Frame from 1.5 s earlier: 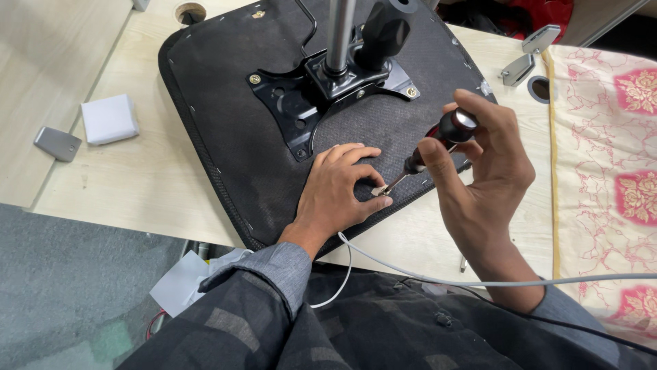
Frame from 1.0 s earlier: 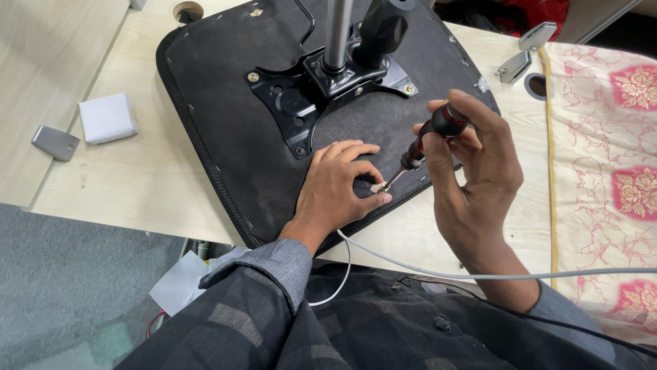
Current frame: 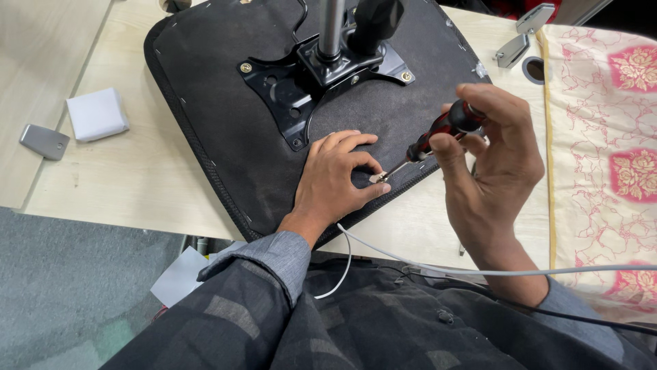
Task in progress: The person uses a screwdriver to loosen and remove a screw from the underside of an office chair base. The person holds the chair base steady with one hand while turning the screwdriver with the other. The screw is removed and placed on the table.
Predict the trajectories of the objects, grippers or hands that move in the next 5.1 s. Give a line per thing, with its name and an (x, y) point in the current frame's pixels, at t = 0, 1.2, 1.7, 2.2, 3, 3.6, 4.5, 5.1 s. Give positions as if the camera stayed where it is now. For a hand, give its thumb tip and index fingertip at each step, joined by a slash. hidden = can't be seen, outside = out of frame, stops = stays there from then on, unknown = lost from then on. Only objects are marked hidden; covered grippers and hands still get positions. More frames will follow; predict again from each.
red and black screwdriver: (433, 137) (432, 132) (431, 133) (434, 132) (420, 127) (426, 132) stops
left hand: (390, 192)/(375, 181) (387, 189)/(378, 181) (386, 188)/(377, 180) (386, 186)/(378, 180) (385, 187)/(376, 180) (385, 186)/(377, 180) (384, 186)/(375, 175) (386, 188)/(376, 160)
right hand: (435, 133)/(464, 97) (438, 120)/(464, 83) (440, 115)/(466, 86) (455, 116)/(473, 80) (437, 120)/(455, 78) (442, 119)/(460, 89) (433, 122)/(454, 91) (436, 128)/(459, 89)

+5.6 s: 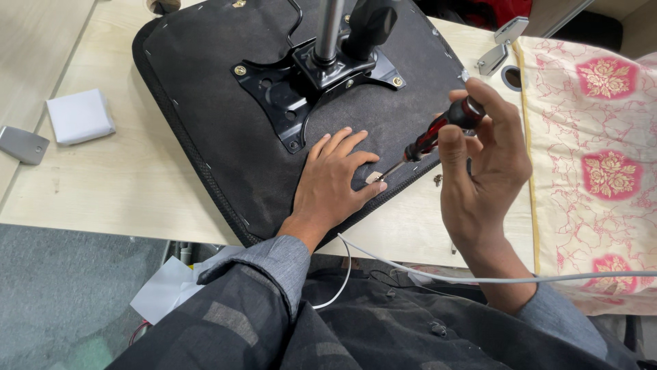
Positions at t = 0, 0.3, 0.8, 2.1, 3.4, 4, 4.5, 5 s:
right hand: (444, 128)/(467, 90) (454, 117)/(463, 86) (462, 121)/(471, 90) (452, 120)/(471, 83) (441, 122)/(458, 85) (470, 109)/(469, 85) (453, 109)/(463, 86) (450, 115)/(458, 87)

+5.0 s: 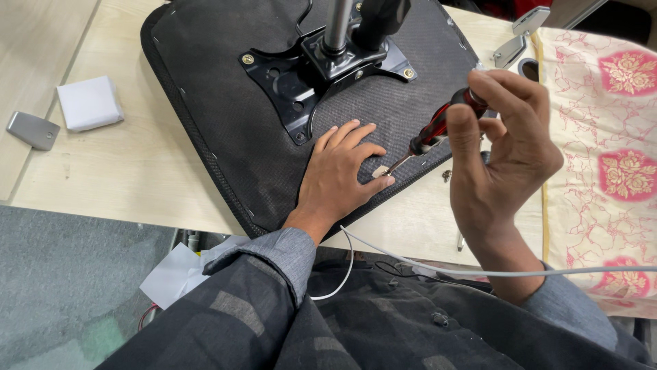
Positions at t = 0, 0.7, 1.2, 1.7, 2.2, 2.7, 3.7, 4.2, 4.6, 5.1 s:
right hand: (458, 106)/(467, 77) (458, 108)/(470, 79) (449, 100)/(460, 82) (457, 102)/(471, 80) (450, 105)/(473, 74) (458, 103)/(474, 73) (466, 100)/(475, 68) (484, 100)/(500, 56) (461, 106)/(469, 81) (451, 88)/(456, 67)

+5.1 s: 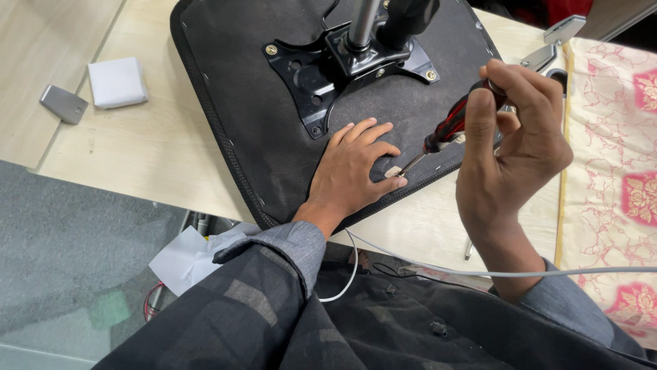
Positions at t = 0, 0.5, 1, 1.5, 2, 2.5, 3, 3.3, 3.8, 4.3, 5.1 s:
red and black screwdriver: (451, 125) (460, 127) (462, 125) (451, 120) (461, 122) (463, 126) (451, 122) (455, 129) (464, 133) (459, 131) (458, 130)
small metal screw: (398, 176) (404, 173) (408, 171) (405, 169) (405, 170) (408, 167) (401, 176) stops
left hand: (406, 185)/(396, 158) (408, 184)/(396, 157) (408, 184)/(396, 157) (406, 184)/(397, 156) (407, 184)/(395, 159) (408, 184)/(397, 157) (402, 186)/(395, 177) stops
right hand: (478, 91)/(485, 69) (498, 95)/(500, 75) (504, 100)/(501, 76) (487, 95)/(482, 71) (498, 91)/(498, 71) (492, 109)/(501, 83) (482, 107)/(488, 75) (479, 111)/(491, 84) (499, 114)/(512, 85) (484, 114)/(498, 80) (499, 112)/(501, 80)

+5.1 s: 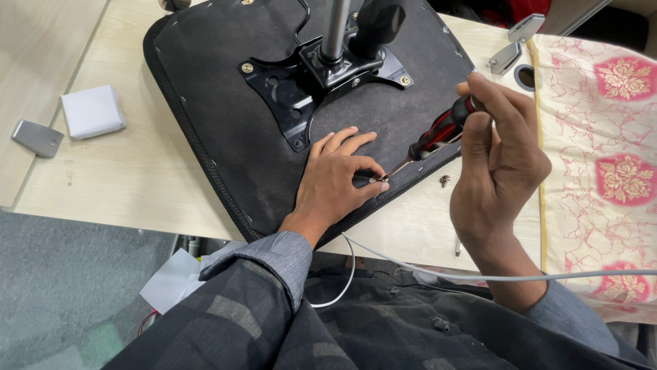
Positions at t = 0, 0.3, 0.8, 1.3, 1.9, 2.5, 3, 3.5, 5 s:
left hand: (386, 190)/(377, 182) (387, 189)/(378, 182) (387, 191)/(379, 182) (387, 191)/(378, 182) (387, 191)/(378, 182) (387, 192)/(379, 183) (386, 192)/(378, 185) (386, 191)/(378, 184) (392, 204)/(379, 182)
right hand: (473, 115)/(472, 84) (462, 118)/(471, 89) (484, 112)/(483, 79) (454, 119)/(466, 100) (461, 110)/(458, 93) (473, 111)/(471, 91) (466, 113)/(471, 91) (466, 122)/(466, 100) (465, 117)/(475, 106)

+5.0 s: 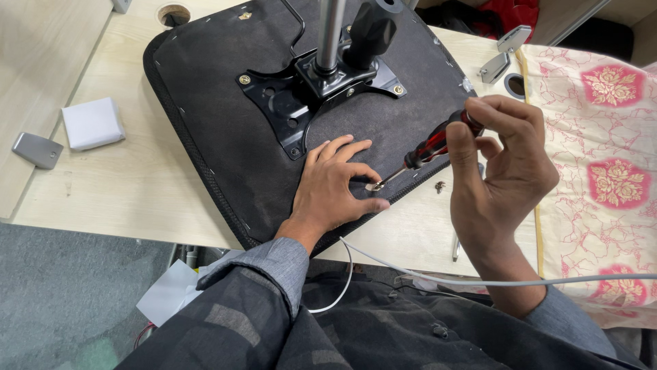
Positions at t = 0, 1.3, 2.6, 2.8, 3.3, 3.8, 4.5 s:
right hand: (453, 124)/(463, 112) (453, 129)/(464, 105) (452, 132)/(478, 100) (447, 133)/(474, 102) (453, 134)/(478, 97) (429, 145)/(488, 93) (433, 139)/(460, 100)

